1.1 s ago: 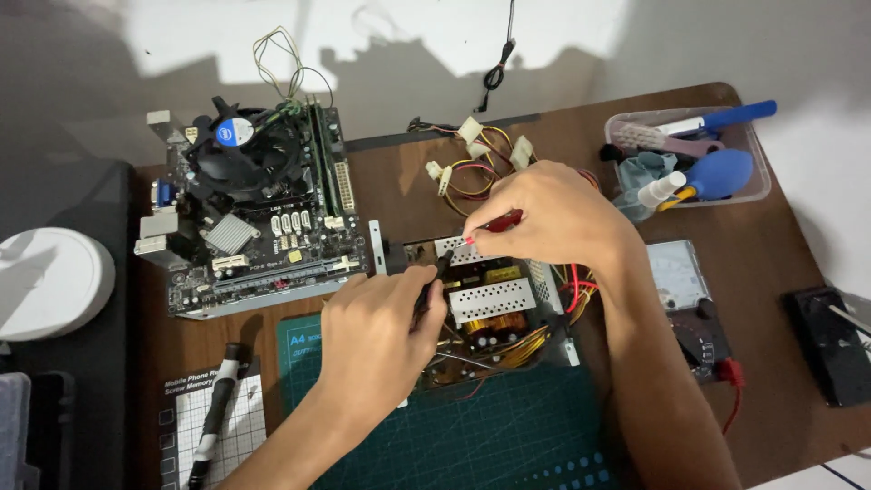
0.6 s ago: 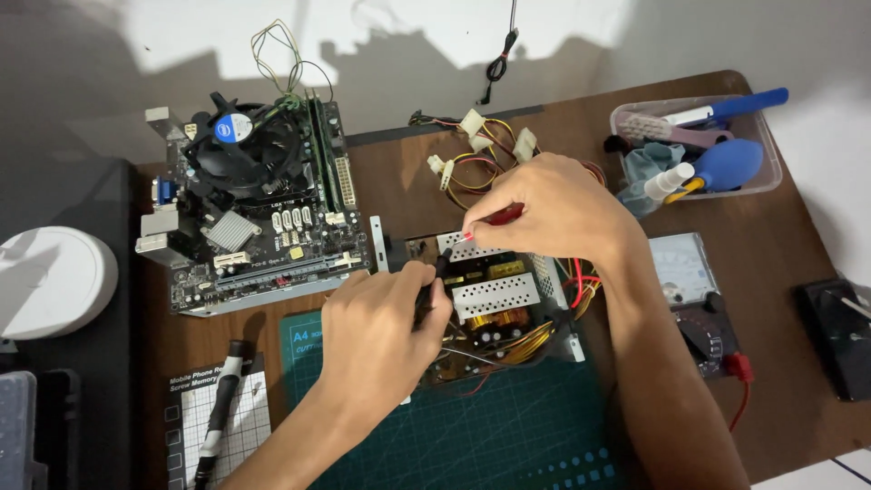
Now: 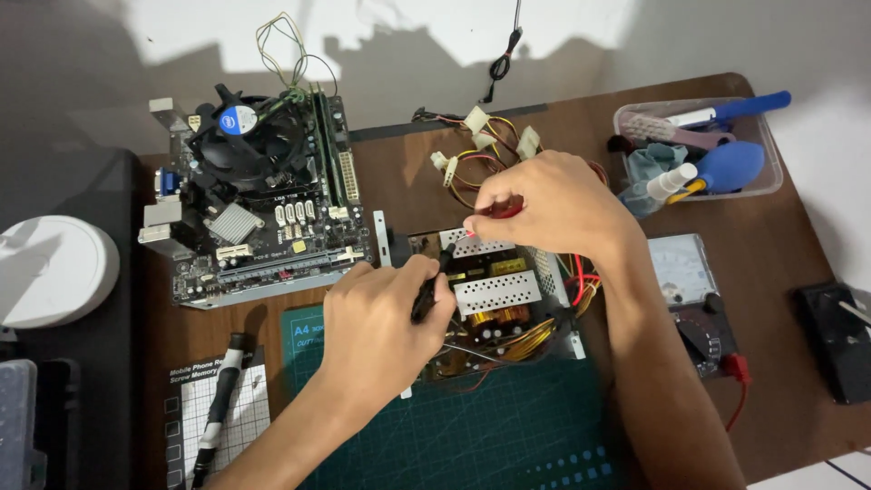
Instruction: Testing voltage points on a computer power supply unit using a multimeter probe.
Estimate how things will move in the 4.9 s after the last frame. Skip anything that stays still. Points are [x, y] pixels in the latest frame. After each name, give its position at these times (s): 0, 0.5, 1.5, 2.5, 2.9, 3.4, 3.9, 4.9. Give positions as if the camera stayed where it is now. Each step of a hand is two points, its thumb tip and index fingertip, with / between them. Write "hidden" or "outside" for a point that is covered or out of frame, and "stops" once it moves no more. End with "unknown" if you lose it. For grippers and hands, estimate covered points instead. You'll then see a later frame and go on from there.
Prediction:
black multimeter probe: [429, 287] [430, 287] [434, 280] [434, 286] [436, 292] [453, 255] [448, 261] [446, 252]
left hand: [435, 279]/[436, 281] [437, 282]/[438, 278] [443, 276]/[436, 279] [435, 284]/[449, 259] stops
right hand: [465, 228]/[485, 224] [463, 217]/[524, 226] [471, 216]/[535, 226] [491, 220]/[481, 234] [484, 233]/[481, 240] [481, 227]/[469, 227] [488, 230]/[480, 241] [484, 222]/[505, 248]

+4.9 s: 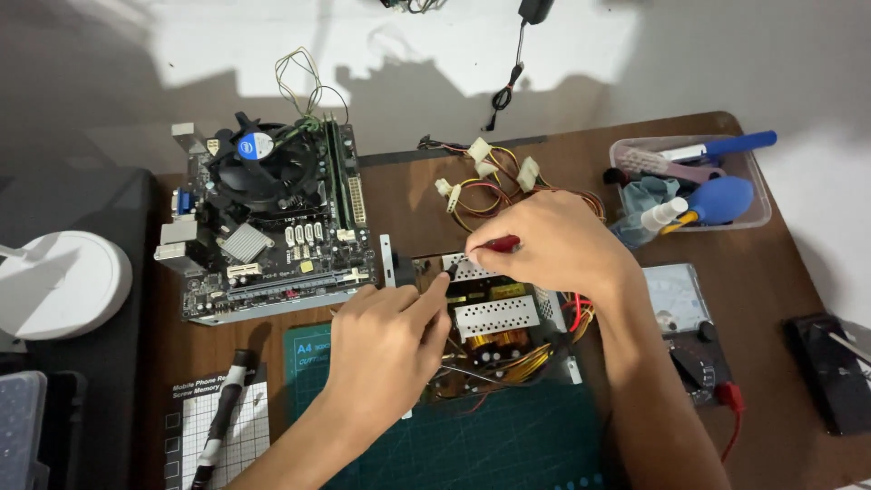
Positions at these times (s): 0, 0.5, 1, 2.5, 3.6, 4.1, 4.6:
black multimeter probe: [448, 276] [449, 276] [449, 277] [447, 277] [439, 306] [440, 301] [445, 283]
left hand: [436, 304]/[451, 282] [438, 312]/[448, 280] [416, 310]/[445, 281] [442, 303]/[449, 283] stops
right hand: [484, 248]/[504, 274] [480, 252]/[480, 265] [487, 252]/[497, 268] [489, 251]/[501, 269] [485, 255]/[476, 267] stops

